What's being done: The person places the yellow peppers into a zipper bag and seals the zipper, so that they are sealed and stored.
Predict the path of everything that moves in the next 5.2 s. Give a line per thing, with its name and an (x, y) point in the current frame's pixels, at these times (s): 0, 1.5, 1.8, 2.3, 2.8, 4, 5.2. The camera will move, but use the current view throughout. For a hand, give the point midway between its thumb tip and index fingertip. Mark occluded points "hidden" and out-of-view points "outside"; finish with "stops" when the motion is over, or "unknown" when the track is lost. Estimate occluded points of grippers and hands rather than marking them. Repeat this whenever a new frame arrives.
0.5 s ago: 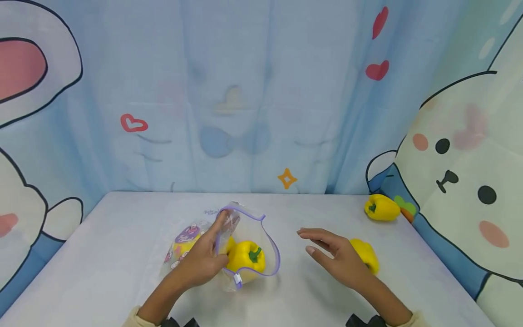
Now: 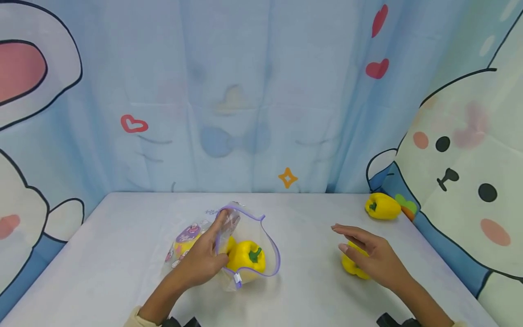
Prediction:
yellow bell pepper: (356, 261) (359, 258) (358, 257) (348, 255) (332, 252) (282, 250) (253, 245)
right hand: (349, 234) (366, 244) (365, 244) (355, 241) (339, 240) (294, 240) (266, 236)

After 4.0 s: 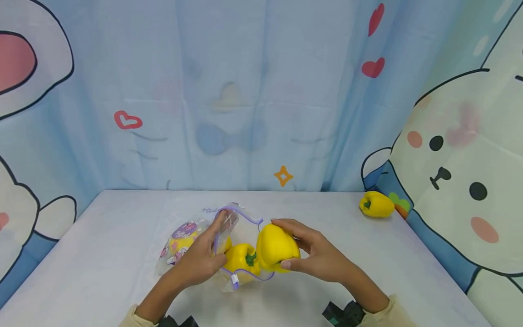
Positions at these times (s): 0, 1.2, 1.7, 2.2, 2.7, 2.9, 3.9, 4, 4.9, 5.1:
clear zipper bag with purple trim: (217, 247) (215, 244) (212, 245) (212, 242) stops
yellow bell pepper: (277, 248) (249, 244) (242, 250) (240, 242) (236, 240) (235, 239) (230, 238) (231, 238) (228, 238) (226, 236)
left hand: (243, 228) (242, 228) (242, 229) (242, 227) (237, 225) (237, 224) (234, 224) (235, 225) (234, 223) (231, 221)
right hand: (289, 238) (261, 234) (252, 236) (254, 228) (257, 229) (257, 231) (253, 231) stops

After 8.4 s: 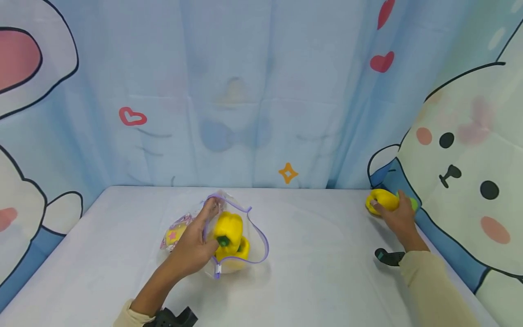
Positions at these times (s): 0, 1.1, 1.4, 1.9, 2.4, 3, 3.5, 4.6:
yellow bell pepper: (382, 203) (380, 202) (376, 201) (357, 200) (344, 202) (329, 207) (312, 213) (285, 225)
right hand: (398, 194) (395, 195) (391, 193) (373, 192) (362, 194) (344, 200) (329, 205) (305, 215)

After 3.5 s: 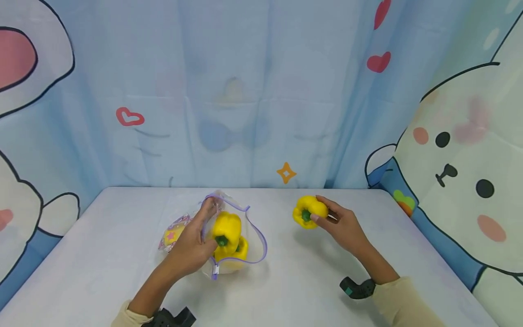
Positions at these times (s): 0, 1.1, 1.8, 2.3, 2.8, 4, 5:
yellow bell pepper: (226, 231) (227, 230) (227, 231) (227, 231) (225, 230) (219, 229) (200, 219)
yellow bell pepper: (311, 213) (284, 224) (264, 237) (254, 244) (250, 243) (238, 235) (229, 239)
right hand: (327, 204) (303, 215) (284, 225) (274, 230) (270, 229) (261, 221) (249, 225)

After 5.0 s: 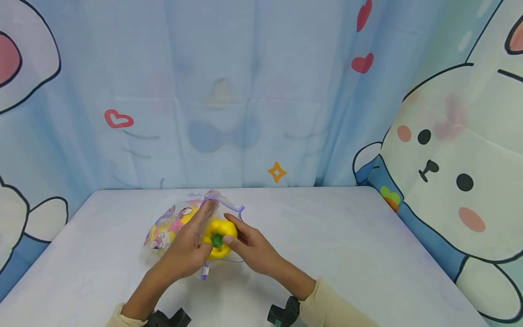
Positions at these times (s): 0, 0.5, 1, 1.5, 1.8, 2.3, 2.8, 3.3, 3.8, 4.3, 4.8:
yellow bell pepper: (220, 238) (216, 237) (213, 235) (212, 233) stops
left hand: (227, 218) (224, 217) (218, 214) (218, 213) (217, 213) (219, 213) (218, 214) (215, 213) stops
right hand: (239, 224) (239, 221) (238, 226) (238, 226) (239, 225) (237, 223) (240, 223) (239, 227) (235, 225) (230, 217) (250, 205)

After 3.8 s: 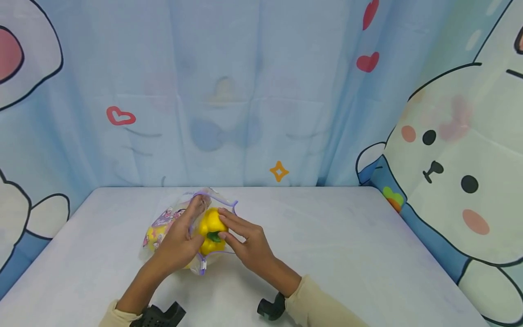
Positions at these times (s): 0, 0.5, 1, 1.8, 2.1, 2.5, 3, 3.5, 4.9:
yellow bell pepper: (212, 231) (210, 227) (212, 228) (215, 239) (215, 239) (223, 246) (223, 251) (222, 253) (225, 249)
left hand: (218, 212) (215, 210) (216, 210) (217, 211) (217, 210) (224, 211) (228, 223) (224, 249) (234, 252)
right hand: (237, 224) (232, 216) (252, 205) (246, 204) (247, 202) (247, 197) (247, 196) (246, 195) (256, 194)

